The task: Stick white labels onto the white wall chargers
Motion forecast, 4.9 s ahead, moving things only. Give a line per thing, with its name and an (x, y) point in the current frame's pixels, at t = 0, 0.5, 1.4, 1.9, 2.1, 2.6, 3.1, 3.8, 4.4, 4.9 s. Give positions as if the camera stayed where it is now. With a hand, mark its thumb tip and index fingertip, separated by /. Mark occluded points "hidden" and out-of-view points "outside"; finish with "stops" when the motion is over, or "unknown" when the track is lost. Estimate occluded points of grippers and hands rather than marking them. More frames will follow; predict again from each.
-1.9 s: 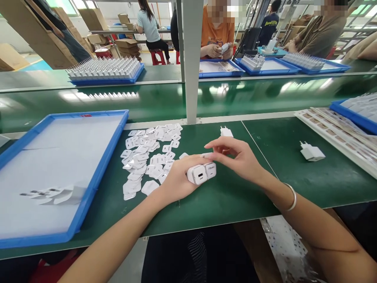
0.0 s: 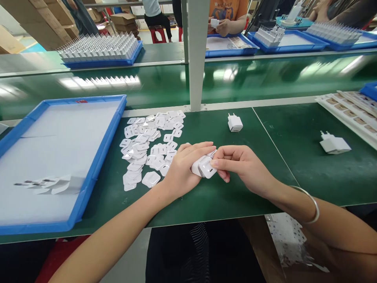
white wall charger: (199, 167) (198, 166) (198, 165) (197, 164) (198, 164) (197, 166) (196, 161) (194, 153) (199, 154) (197, 158)
white wall charger: (212, 156) (212, 154) (212, 154) (212, 153) (211, 154) (212, 156) (216, 157) (208, 146) (209, 157) (210, 166)
white printed label: (207, 167) (207, 165) (204, 165) (204, 164) (203, 164) (203, 166) (198, 162) (190, 156) hidden hidden
left hand: (208, 162)/(215, 152) (207, 160)/(215, 151) (210, 161)/(215, 150) (213, 162)/(215, 149) (212, 162)/(215, 150) (215, 164)/(216, 151) (222, 171)/(219, 148) (214, 163)/(209, 136) (192, 163)/(196, 162) (188, 172)/(193, 166)
right hand: (208, 165)/(221, 172) (207, 163)/(221, 170) (208, 162)/(221, 171) (208, 163)/(219, 171) (206, 163)/(219, 172) (205, 164)/(223, 174) (219, 169)/(214, 140) (210, 157)/(204, 135) (204, 165)/(204, 155) (198, 176)/(203, 170)

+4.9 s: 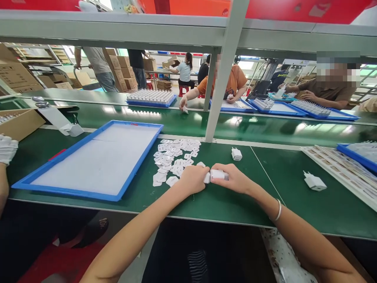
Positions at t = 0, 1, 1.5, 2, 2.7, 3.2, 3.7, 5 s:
white wall charger: (207, 178) (185, 164) (173, 170) (179, 199) (105, 162) (106, 171) (105, 174) (105, 174)
white wall charger: (219, 175) (200, 166) (189, 161) (203, 185) (110, 157) (112, 164) hidden (126, 169)
white wall charger: (315, 182) (315, 182) (315, 182) (315, 182) (315, 182) (315, 182) (311, 181) (145, 187)
white wall charger: hidden hidden (333, 191) (333, 191) (333, 191) (333, 191) (326, 187) (154, 181)
white printed label: hidden hidden (172, 175) (175, 215) hidden hidden hidden hidden
left hand: (201, 181)/(205, 177) (197, 168)/(192, 161) (191, 184)/(180, 161) (205, 232)/(188, 197) (130, 161)/(114, 157) (142, 144)/(123, 147) unknown

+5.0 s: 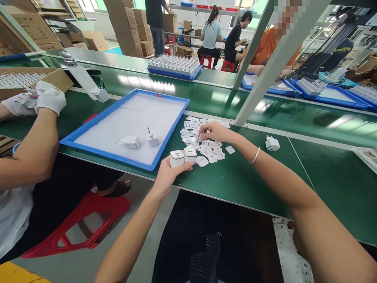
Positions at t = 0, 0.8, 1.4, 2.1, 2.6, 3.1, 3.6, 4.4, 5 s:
white wall charger: (177, 159) (204, 159) (199, 165) (203, 169) stops
white wall charger: (190, 155) (221, 156) (215, 157) (219, 157) stops
white printed label: hidden (215, 143) (227, 152) (222, 159) stops
left hand: (194, 163)/(190, 154) (220, 168)/(216, 153) (216, 171)/(214, 152) (218, 169)/(215, 153) (219, 171)/(215, 153) (217, 168)/(216, 153) stops
right hand: (201, 138)/(200, 137) (220, 142)/(211, 144) (227, 152)/(228, 151) (223, 161)/(230, 158) stops

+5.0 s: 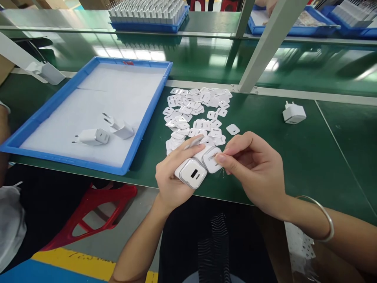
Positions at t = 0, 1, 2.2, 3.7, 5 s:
white wall charger: (191, 172) (189, 174) (195, 169) (204, 173) (202, 170)
white wall charger: (210, 158) (212, 165) (217, 163) (219, 159) (216, 156)
white printed label: (213, 160) (214, 165) (219, 165) hidden hidden
white printed label: hidden hidden (224, 144) (211, 174) (208, 171)
left hand: (208, 167)/(208, 148) (218, 178)/(213, 154) (216, 175)/(214, 152) (214, 170)/(222, 155) (215, 168)/(219, 153)
right hand: (215, 157)/(229, 160) (206, 173)/(213, 157) (223, 147)/(227, 146) (215, 167)/(226, 178) (214, 162)/(220, 171)

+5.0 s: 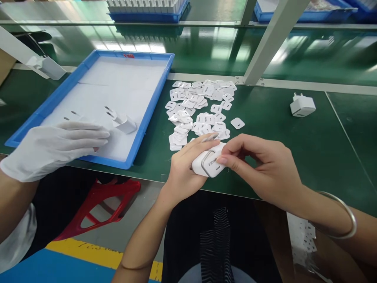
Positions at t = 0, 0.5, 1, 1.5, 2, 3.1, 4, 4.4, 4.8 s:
white wall charger: (206, 164) (208, 167) (208, 169) (201, 168) (200, 167) (201, 165) (134, 145) (94, 134) (94, 134)
white wall charger: (220, 149) (221, 151) (223, 151) (223, 159) (224, 159) (218, 155) (149, 145) (112, 139) (112, 139)
white wall charger: hidden hidden hidden hidden hidden hidden outside (372, 167) (260, 172)
white printed label: (213, 164) (216, 167) (216, 169) (205, 167) (203, 166) hidden hidden hidden hidden
left hand: (218, 162)/(223, 146) (215, 162)/(225, 148) (216, 163)/(226, 147) (218, 166)/(223, 148) (224, 170)/(225, 149) (216, 164)/(225, 151) (142, 126)/(113, 128) (252, 168)/(259, 114) (251, 167)/(248, 150)
right hand: (218, 154)/(224, 164) (220, 159)/(231, 171) (223, 160)/(231, 174) (228, 156)/(217, 143) (214, 165)/(208, 136) (205, 174)/(205, 138) outside (305, 156)/(317, 136) (316, 144)/(311, 131)

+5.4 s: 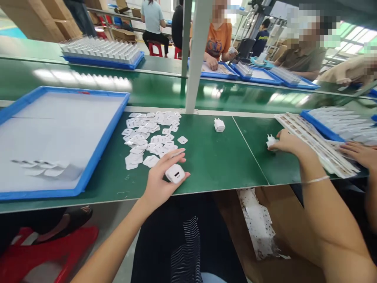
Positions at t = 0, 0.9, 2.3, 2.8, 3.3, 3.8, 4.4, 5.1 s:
white wall charger: (175, 174) (167, 180) (164, 177) (166, 177) (167, 176) (169, 175) stops
white wall charger: (272, 142) (180, 170) (176, 167) (175, 166) (177, 166) (178, 165) (179, 166) (179, 168)
left hand: (188, 174)/(187, 156) (187, 179)/(186, 161) (181, 176)/(179, 160) (181, 176)/(180, 159) (181, 176)/(179, 159) (182, 176)/(181, 160) (182, 179)/(181, 161) (182, 180)/(181, 162)
right hand: (258, 141)/(265, 137) (191, 162)/(187, 154) (177, 169)/(184, 167) (176, 170)/(184, 167) (175, 168)/(184, 166) (176, 169)/(187, 167) (177, 167)/(187, 155) (179, 170)/(189, 157)

